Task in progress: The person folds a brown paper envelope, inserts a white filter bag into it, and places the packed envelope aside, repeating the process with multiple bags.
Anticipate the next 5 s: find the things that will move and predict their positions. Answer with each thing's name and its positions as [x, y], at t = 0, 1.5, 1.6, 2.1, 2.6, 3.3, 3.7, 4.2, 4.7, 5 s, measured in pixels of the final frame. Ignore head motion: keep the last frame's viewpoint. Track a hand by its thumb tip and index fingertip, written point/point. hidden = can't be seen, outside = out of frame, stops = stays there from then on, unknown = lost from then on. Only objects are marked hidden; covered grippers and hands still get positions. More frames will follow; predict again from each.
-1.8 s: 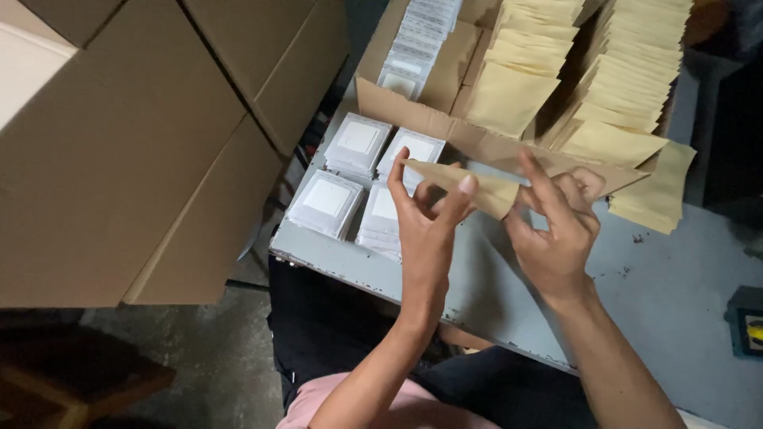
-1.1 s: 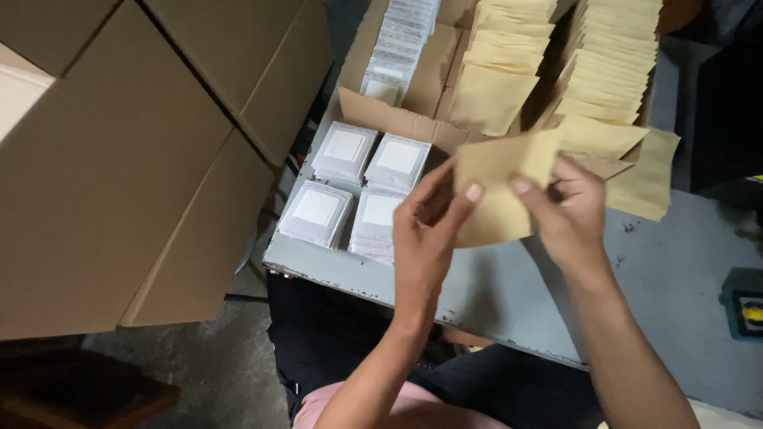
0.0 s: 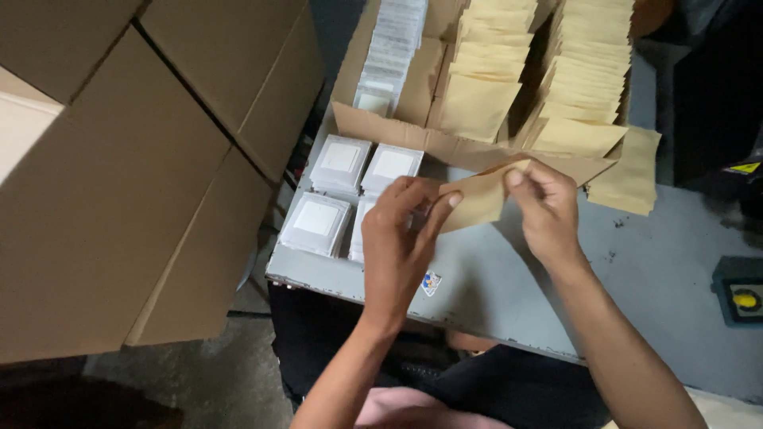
brown paper envelope: [477, 199] [471, 109] [471, 111] [482, 102] stops
brown paper envelope: [629, 170] [629, 170] [629, 170] [629, 170] [629, 170] [640, 151] [657, 108] [549, 160] [551, 157] [531, 162]
left hand: [464, 193]/[446, 208] [418, 102]/[443, 31] [411, 104]/[434, 56] [471, 145]/[477, 109] [535, 154]/[541, 137] [528, 170]/[532, 140] [551, 153]/[531, 108] [513, 140]/[520, 137] [532, 145]/[509, 102] [505, 132]/[511, 139]
right hand: [511, 170]/[506, 193] [516, 104]/[519, 80] [522, 103]/[520, 81] [660, 91]/[645, 122] [624, 199]/[634, 162] [670, 160]/[669, 150] [700, 128]/[747, 93] [608, 152]/[622, 152] [597, 157]/[635, 107] [587, 158]/[592, 157]

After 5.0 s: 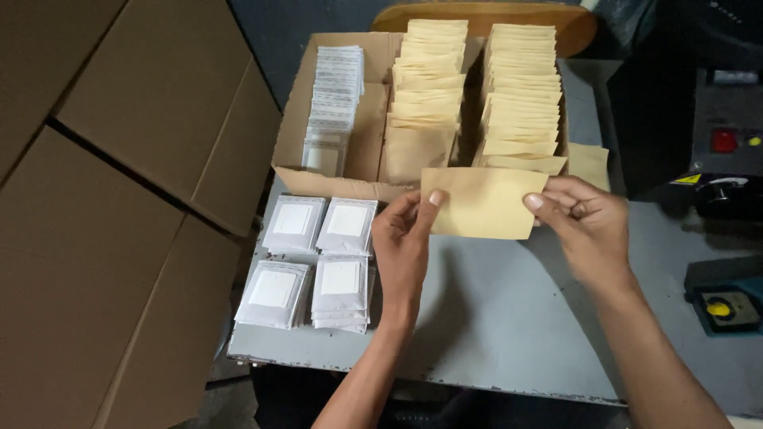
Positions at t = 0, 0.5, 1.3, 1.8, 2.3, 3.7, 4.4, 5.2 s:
brown paper envelope: [482, 203] [460, 207] [460, 208] [474, 204] [479, 206] [512, 186] [487, 204] [378, 285]
left hand: [437, 194]/[447, 196] [416, 188]/[425, 189] [412, 186]/[421, 192] [429, 204]/[434, 201] [432, 208]/[438, 206] [445, 206]/[436, 194] [407, 243]/[377, 206] [395, 305]/[311, 239]
right hand: [531, 200]/[536, 197] [511, 215]/[523, 175] [500, 218]/[514, 197] [512, 211]/[508, 216] [517, 217]/[515, 201] [568, 195]/[550, 165] [537, 232]/[525, 202] [422, 325]/[419, 290]

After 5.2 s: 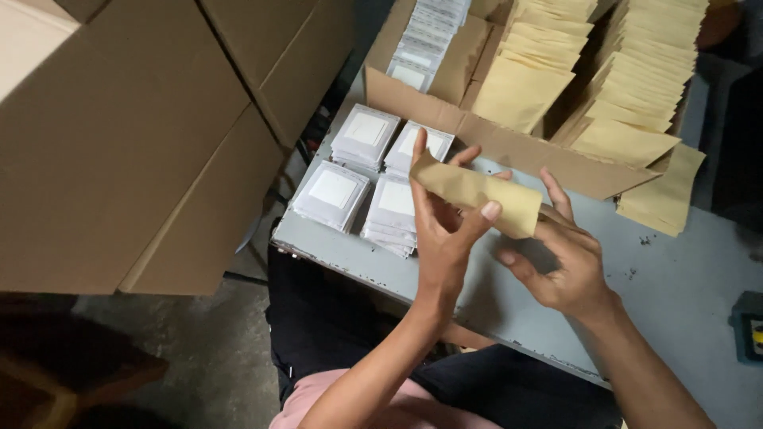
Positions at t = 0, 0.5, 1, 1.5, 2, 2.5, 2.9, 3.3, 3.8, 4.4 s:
brown paper envelope: [477, 194] [301, 179] [295, 179] [347, 177] [427, 172] [442, 182] [431, 181] [456, 186] [527, 172] [488, 150]
white filter bag: [396, 203] [396, 203] [395, 210] [482, 175] [528, 195] [524, 197] [502, 197] hidden hidden hidden
left hand: [501, 211]/[414, 134] [288, 184]/[240, 149] [281, 183]/[240, 151] [325, 176]/[295, 155] [407, 162]/[367, 148] [450, 184]/[374, 144] [425, 173]/[370, 149] [452, 178]/[396, 150] [468, 192]/[506, 182] [445, 183]/[466, 184]
right hand: [498, 251]/[506, 217] [439, 233]/[437, 213] [400, 241]/[387, 210] [488, 183]/[503, 170] [518, 186]/[539, 188] [507, 187]/[513, 191] [497, 198]/[515, 186] [485, 215]/[496, 180] [527, 188]/[542, 198] [489, 203]/[481, 193]

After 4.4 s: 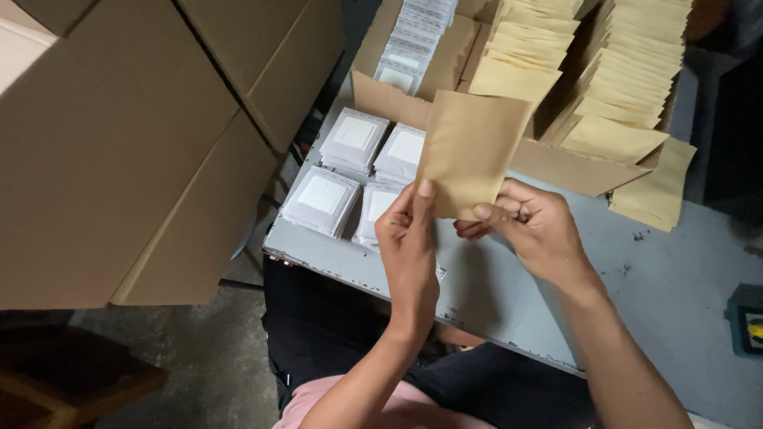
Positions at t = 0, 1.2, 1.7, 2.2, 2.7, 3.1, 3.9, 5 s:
brown paper envelope: [472, 155] [544, 80] [500, 106] [500, 102] [506, 96] stops
brown paper envelope: [657, 185] [657, 185] [657, 185] [657, 185] [657, 185] [657, 185] [657, 185] [672, 174]
left hand: [428, 190]/[450, 190] [514, 57]/[532, 62] [475, 86]/[482, 81] [471, 92]/[474, 55] [510, 132]/[506, 54] [551, 142]/[560, 102] [555, 173]/[559, 130] [548, 178]/[555, 134]
right hand: [474, 208]/[466, 198] [598, 75]/[614, 71] [545, 113]/[550, 102] [540, 112]/[562, 84] [704, 117]/[687, 112] [698, 180]/[709, 164] [650, 213]/[656, 194] [698, 204]/[717, 172]

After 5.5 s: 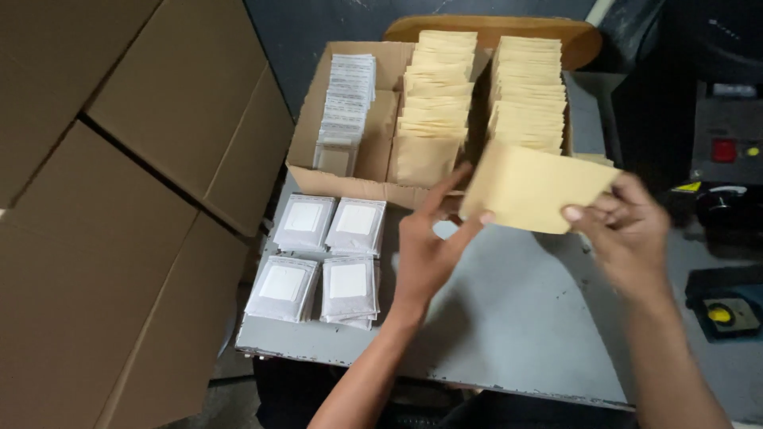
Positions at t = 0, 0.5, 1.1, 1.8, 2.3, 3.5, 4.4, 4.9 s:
brown paper envelope: [539, 188] [505, 200] [492, 190] [466, 196] [468, 196] [474, 201] [491, 195] [502, 181]
left hand: [489, 214]/[477, 189] [418, 183]/[450, 164] [446, 188]/[451, 188] [418, 184]/[425, 189] [410, 179]/[425, 190] [423, 179]/[429, 193] [436, 194]/[442, 194] [437, 189]/[440, 186]
right hand: [567, 213]/[585, 173] [559, 186]/[553, 198] [512, 191]/[550, 149] [506, 193]/[510, 194] [509, 199]/[524, 167] [510, 205]/[528, 194] [520, 200]/[525, 208] [551, 183]/[537, 174]

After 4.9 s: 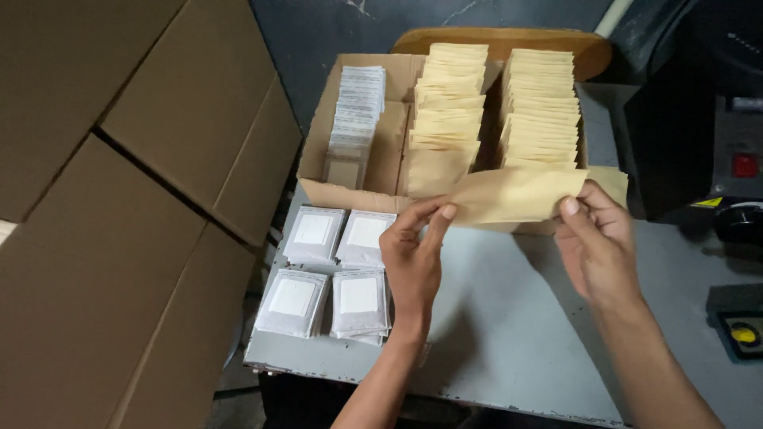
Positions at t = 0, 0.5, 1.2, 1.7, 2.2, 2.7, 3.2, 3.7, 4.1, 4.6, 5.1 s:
brown paper envelope: [515, 197] [498, 214] [497, 210] [496, 206] [458, 221] [428, 217] [270, 289] [224, 322] [259, 296] [315, 292] [344, 276]
white filter bag: [359, 299] [359, 299] [359, 299] [359, 299] [359, 299] [359, 299] [359, 299] [347, 311] [382, 298] [434, 249] [462, 232]
left hand: [452, 208]/[454, 204] [441, 205]/[450, 214] [440, 197]/[419, 164] [441, 228]/[411, 159] [492, 255]/[409, 161] [457, 242]/[374, 164] [271, 321]/[219, 254] [211, 345]/[178, 297] [237, 310]/[218, 284] [303, 289]/[269, 270] [330, 274]/[300, 259]
right hand: [568, 201]/[553, 191] [549, 212]/[532, 210] [544, 224]/[534, 219] [520, 250]/[517, 216] [462, 274]/[472, 239] [522, 250]/[521, 242] [415, 292]/[407, 282] [336, 348]/[323, 322] [393, 301]/[383, 293] [440, 273]/[444, 228] [452, 252]/[464, 231]

